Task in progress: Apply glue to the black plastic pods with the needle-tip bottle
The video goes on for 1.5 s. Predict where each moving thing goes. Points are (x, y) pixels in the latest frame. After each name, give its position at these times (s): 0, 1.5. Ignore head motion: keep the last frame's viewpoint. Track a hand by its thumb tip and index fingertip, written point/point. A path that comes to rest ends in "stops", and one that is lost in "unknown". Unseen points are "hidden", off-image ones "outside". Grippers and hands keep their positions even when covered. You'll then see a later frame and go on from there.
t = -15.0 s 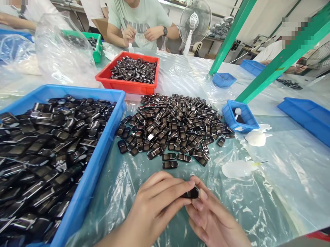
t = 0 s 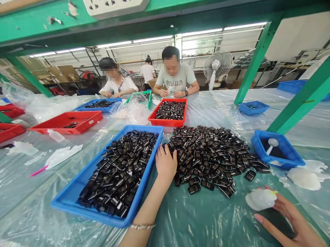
translucent needle-tip glue bottle: (261, 199) (267, 209)
left hand: (174, 152)/(169, 145) (199, 199)/(202, 206)
right hand: (258, 212)/(263, 191) (262, 221)/(260, 208)

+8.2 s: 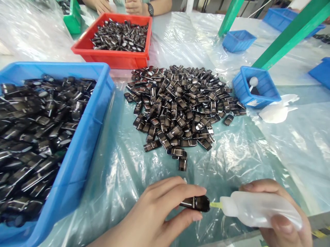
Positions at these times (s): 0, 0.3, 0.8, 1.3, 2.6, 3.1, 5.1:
translucent needle-tip glue bottle: (260, 209) (263, 208) (279, 154) (250, 155) (250, 155) (250, 155) (243, 151)
black plastic pod: (196, 203) (196, 202) (175, 172) (171, 169) (190, 193) (195, 203) hidden
left hand: (200, 210)/(207, 195) (199, 208)/(208, 193) (176, 176)/(183, 165) (171, 174)/(176, 162) (188, 198)/(199, 185) (194, 204)/(208, 200) (173, 182)/(170, 200)
right hand: (274, 209)/(250, 192) (284, 215)/(254, 191) (273, 163)/(265, 148) (242, 181)/(252, 172) (212, 200)/(210, 208) (211, 199)/(208, 202) (235, 158)/(246, 144)

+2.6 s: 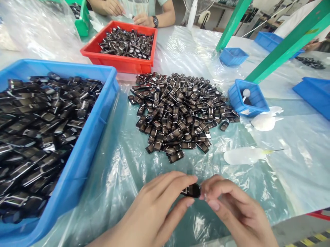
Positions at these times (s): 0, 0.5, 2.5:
black plastic pod: (191, 191) (195, 199) hidden
left hand: (188, 196)/(199, 183) (194, 200)/(207, 196) (175, 181)/(171, 198)
right hand: (210, 197)/(209, 204) (210, 195)/(207, 198) (231, 161)/(240, 149)

